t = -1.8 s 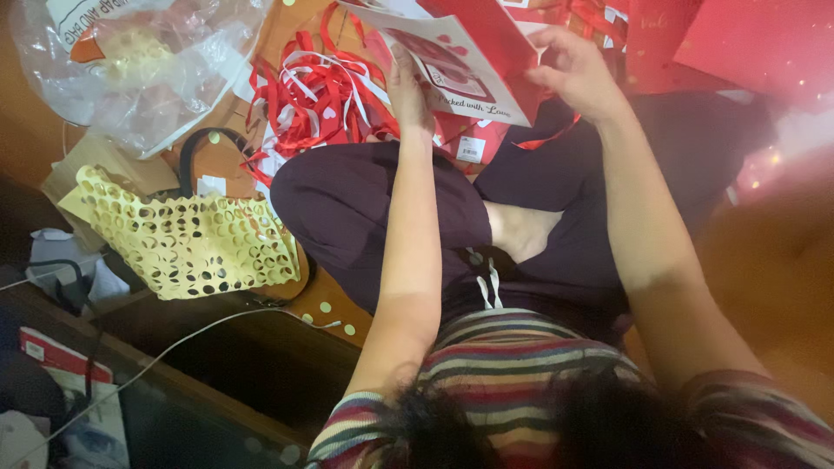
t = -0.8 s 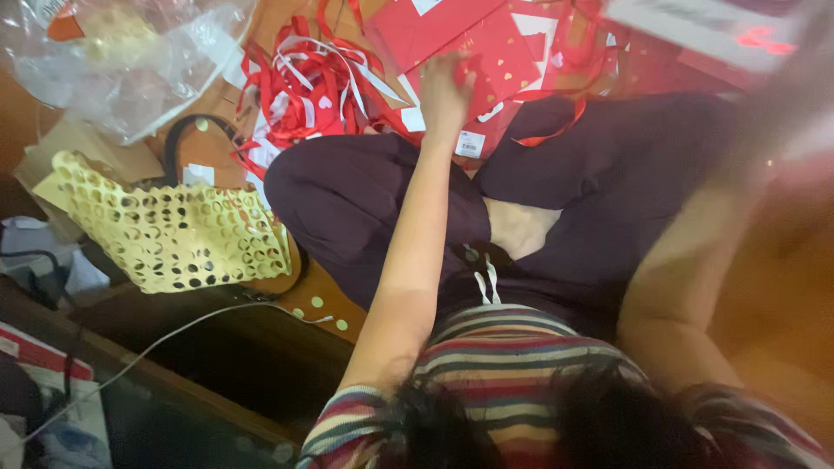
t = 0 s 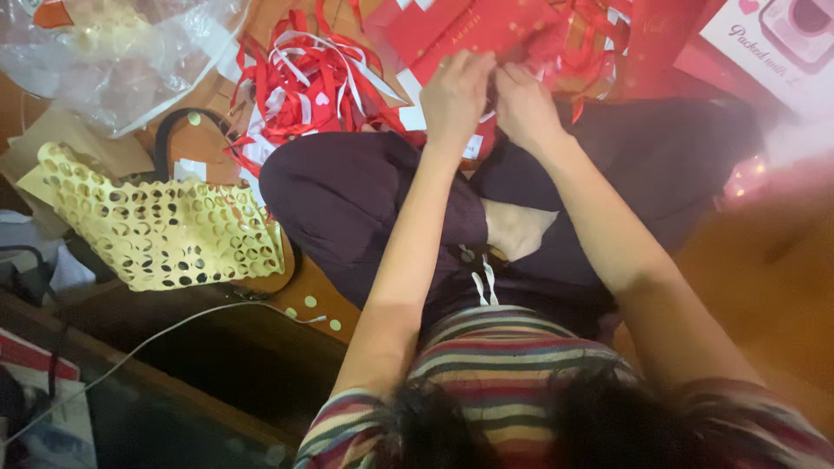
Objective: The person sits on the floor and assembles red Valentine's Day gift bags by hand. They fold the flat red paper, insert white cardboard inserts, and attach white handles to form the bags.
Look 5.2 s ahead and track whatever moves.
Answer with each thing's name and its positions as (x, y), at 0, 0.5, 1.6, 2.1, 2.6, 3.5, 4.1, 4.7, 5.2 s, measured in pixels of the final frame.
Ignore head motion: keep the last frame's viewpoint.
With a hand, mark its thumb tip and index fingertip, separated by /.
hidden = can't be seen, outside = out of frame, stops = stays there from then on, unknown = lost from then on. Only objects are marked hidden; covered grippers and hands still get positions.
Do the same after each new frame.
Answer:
red 'Happy Valentine's Day' gift bag: (472, 33) (487, 83) (496, 45) (529, 49) (525, 27) (477, 39) stops
left hand: (488, 71)/(490, 59) (495, 117)/(499, 95) (460, 82)/(454, 53) (468, 116)/(475, 93) (461, 106)/(461, 82) (275, 179)/(248, 166) (284, 186)/(249, 178) (285, 175)/(280, 170) (202, 203)/(174, 199)
right hand: (501, 95)/(499, 83) (482, 147)/(489, 140) (554, 50)/outside (573, 21)/outside (565, 7)/outside (256, 169)/(229, 163) (254, 196)/(224, 186) (249, 215)/(221, 201) (231, 175)/(200, 172)

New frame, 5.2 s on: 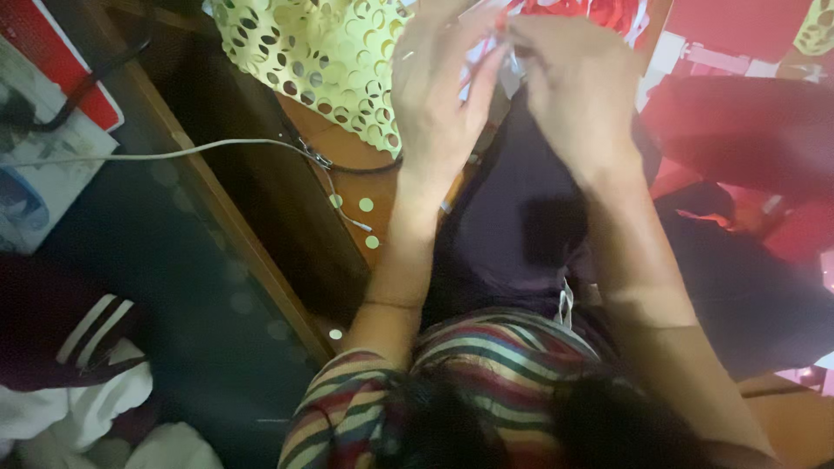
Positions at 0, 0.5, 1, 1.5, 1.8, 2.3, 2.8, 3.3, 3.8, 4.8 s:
stack of white and grey cardboard inserts: hidden hidden hidden hidden (510, 56) (526, 5) (532, 9) (536, 51) (574, 24) outside
small grey cardboard strip: hidden (498, 28) (514, 28) (510, 37) (546, 16) (575, 35) (537, 55) hidden hidden hidden
left hand: (484, 57)/(478, 25) (498, 81)/(494, 81) (522, 71)/(498, 41) (497, 77)/(481, 44) (466, 62)/outside (458, 18)/outside (455, 39)/(451, 22) (451, 39)/(438, 14) (479, 34)/outside outside
right hand: (533, 52)/(514, 14) (563, 58)/(539, 26) (562, 56)/(547, 31) (552, 51)/(543, 29) (590, 47)/(576, 7) (631, 55)/(613, 19) (588, 53)/(565, 20) (647, 42)/(638, 16) (652, 26)/outside outside

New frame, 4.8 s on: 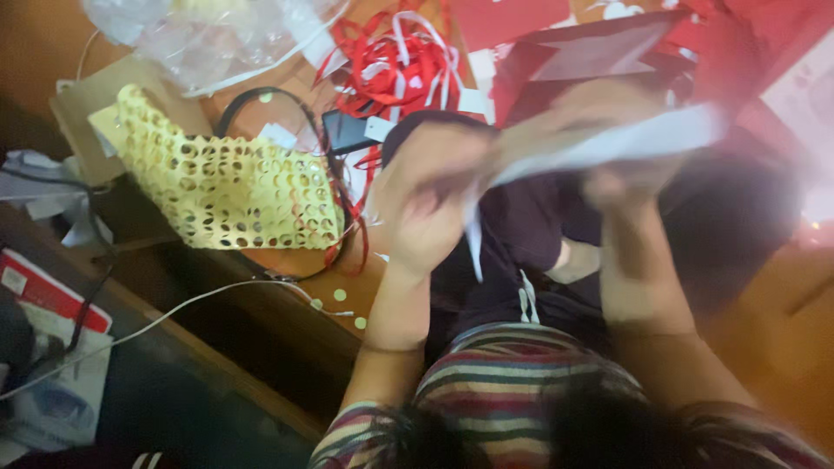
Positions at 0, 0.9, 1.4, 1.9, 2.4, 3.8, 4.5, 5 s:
red 'Happy Valentine's Day' gift bag: (593, 59) (587, 70) (587, 78) (590, 88) (594, 93) (604, 106) (582, 96) (593, 95)
stack of white and grey cardboard inserts: (586, 143) (703, 106) (781, 54) stops
white cardboard insert: hidden (739, 66) (763, 68) (646, 105) (604, 138) hidden (634, 105) hidden
left hand: (500, 175)/(476, 133) (634, 96)/(676, 59) (662, 117)/(669, 88) (638, 125)/(611, 97) (649, 177)/(626, 148) (622, 173)/(627, 160) (624, 142)/(629, 127) (590, 105)/(554, 38)
right hand: (625, 138)/(583, 111) (752, 71)/(770, 77) (803, 70)/outside (699, 68)/(690, 60) (597, 86)/(596, 84) (575, 107)/(574, 87) (669, 82)/(667, 51) (659, 106)/(736, 38)

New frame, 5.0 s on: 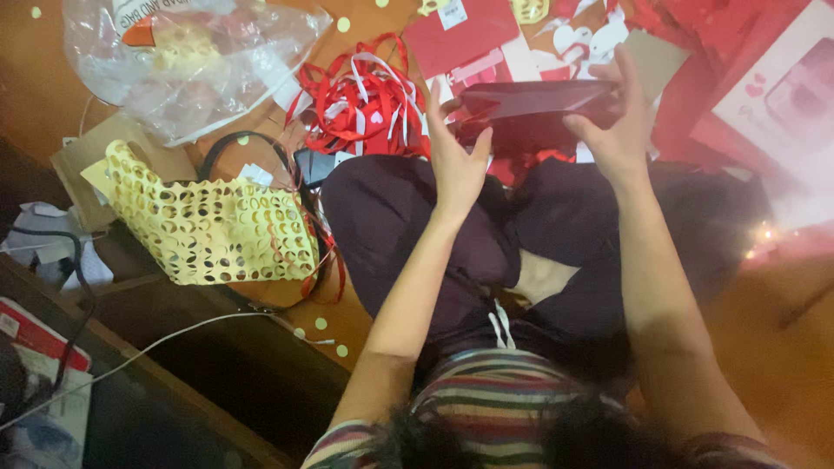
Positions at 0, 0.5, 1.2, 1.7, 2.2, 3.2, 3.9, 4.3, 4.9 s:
red 'Happy Valentine's Day' gift bag: (537, 115) (533, 95) (539, 74) (537, 93) (548, 85) (537, 78) (766, 111) (774, 109) (774, 109)
white 'Packed with Love' gift bag: (469, 50) (469, 50) (469, 50) (469, 50) (469, 50) (469, 50) (475, 79) (477, 72) (482, 76)
left hand: (491, 133)/(441, 80) (505, 101)/(490, 77) (489, 67)/(479, 69) (464, 105)/(474, 89) (480, 91)/(486, 90) (497, 82)/(485, 65) (527, 129)/(536, 106) (496, 114)/(487, 81) (496, 118)/(495, 105)
right hand: (568, 124)/(620, 57) (552, 113)/(567, 90) (579, 85)/(584, 68) (571, 108)/(570, 98) (594, 91)/(594, 77) (585, 92)/(616, 58) (734, 126)/(780, 111) (538, 118)/(541, 100) (514, 145)/(515, 115)

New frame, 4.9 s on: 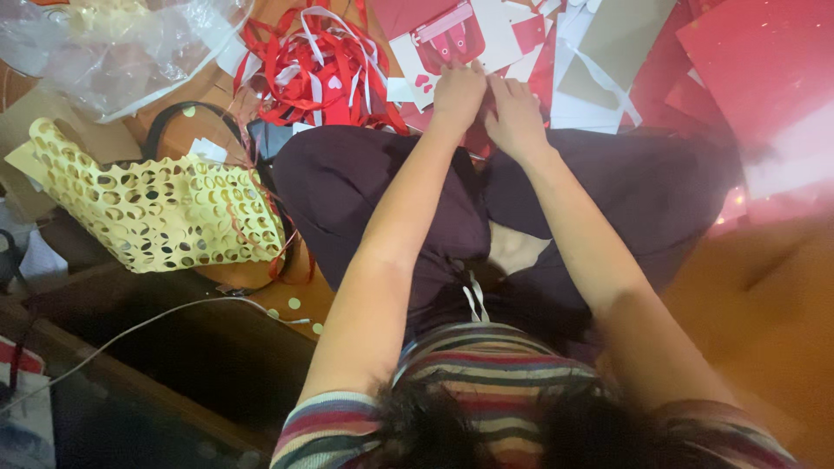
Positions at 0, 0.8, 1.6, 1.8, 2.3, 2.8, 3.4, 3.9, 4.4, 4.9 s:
stack of white and grey cardboard inserts: (606, 63) (606, 63) (606, 63) (606, 63) (606, 63) (606, 63) (606, 63) (641, 32) (608, 34) (602, 31)
white 'Packed with Love' gift bag: (450, 36) (453, 38) (496, 66) (517, 59) (567, 107) (528, 129) (542, 93) (530, 90) (527, 85) (526, 80)
left hand: (471, 80)/(469, 65) (477, 78)/(480, 66) (489, 92)/(505, 57) (540, 108)/(541, 87) (604, 221)/(594, 222) (506, 107)/(519, 83) (508, 96)/(523, 83) (518, 124)/(539, 101) (519, 128)/(536, 103) (520, 129)/(538, 116)
right hand: (490, 113)/(491, 79) (506, 91)/(494, 74) (549, 115)/(555, 79) (542, 132)/(555, 98) (520, 147)/(518, 122) (597, 134)/(591, 143) (604, 69)/(636, 37) (584, 50)/(628, 36) (617, 45)/(639, 22) (576, 37)/outside

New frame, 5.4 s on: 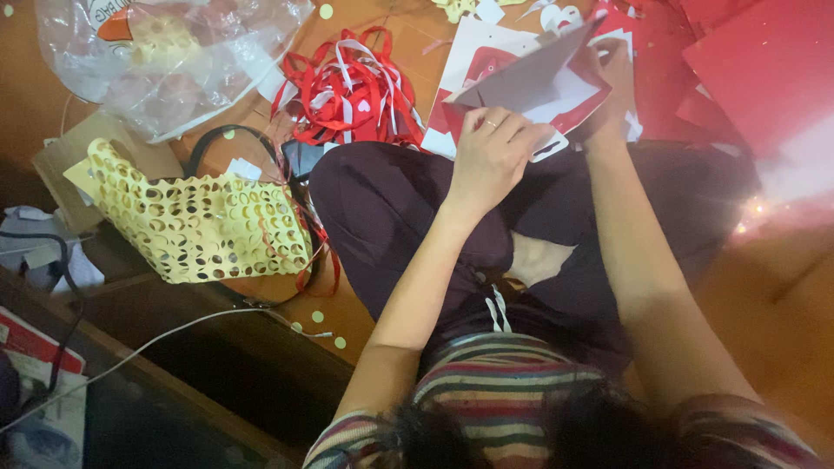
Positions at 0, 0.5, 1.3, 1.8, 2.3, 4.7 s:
stack of white and grey cardboard inserts: (612, 72) (562, 80) stops
white 'Packed with Love' gift bag: (534, 89) (533, 91) (511, 116) (519, 119) (515, 112) (531, 119)
white cardboard insert: (599, 52) (604, 41) (572, 51) (531, 131) hidden hidden
left hand: (527, 142)/(546, 127) (528, 141)/(542, 127) (528, 147)/(536, 123) (481, 155)/(487, 123) (536, 211)/(540, 181) (501, 203)/(498, 197)
right hand: (586, 53)/(596, 46) (627, 80)/(634, 48) (596, 86)/(613, 78) (569, 131)/(572, 123) unknown

